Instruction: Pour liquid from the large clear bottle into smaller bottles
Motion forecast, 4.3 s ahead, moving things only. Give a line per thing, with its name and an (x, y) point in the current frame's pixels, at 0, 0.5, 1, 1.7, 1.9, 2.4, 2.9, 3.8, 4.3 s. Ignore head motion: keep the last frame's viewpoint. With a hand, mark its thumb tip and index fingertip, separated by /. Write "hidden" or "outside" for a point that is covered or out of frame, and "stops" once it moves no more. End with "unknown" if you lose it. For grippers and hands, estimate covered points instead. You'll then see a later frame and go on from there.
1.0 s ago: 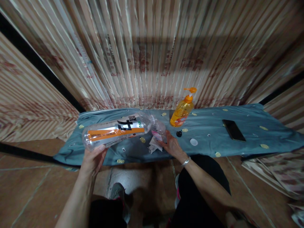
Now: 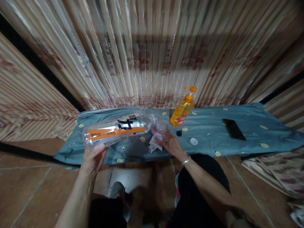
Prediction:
large clear bottle with orange label: (116, 130) (116, 130) (116, 130) (116, 130) (116, 130) (119, 130) (123, 131) (124, 133) (122, 134)
left hand: (107, 142)/(100, 127) (107, 142)/(100, 127) (107, 142)/(98, 126) (107, 142)/(98, 126) (107, 142)/(99, 125) (109, 143)/(105, 128) (111, 145)/(106, 128) (112, 149)/(106, 134) (112, 150)/(107, 135)
right hand: (159, 140)/(161, 130) (160, 140)/(160, 130) (160, 140)/(161, 130) (160, 140)/(161, 130) (160, 140)/(162, 130) (160, 140)/(163, 133) stops

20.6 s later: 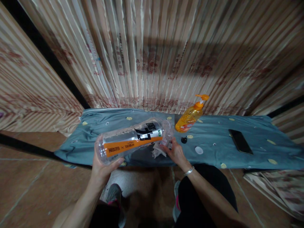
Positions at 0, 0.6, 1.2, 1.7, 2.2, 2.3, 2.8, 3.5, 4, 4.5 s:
right hand: (161, 144)/(165, 141) (162, 144)/(166, 140) (161, 144)/(166, 139) (161, 144)/(167, 134) (161, 144)/(166, 138) stops

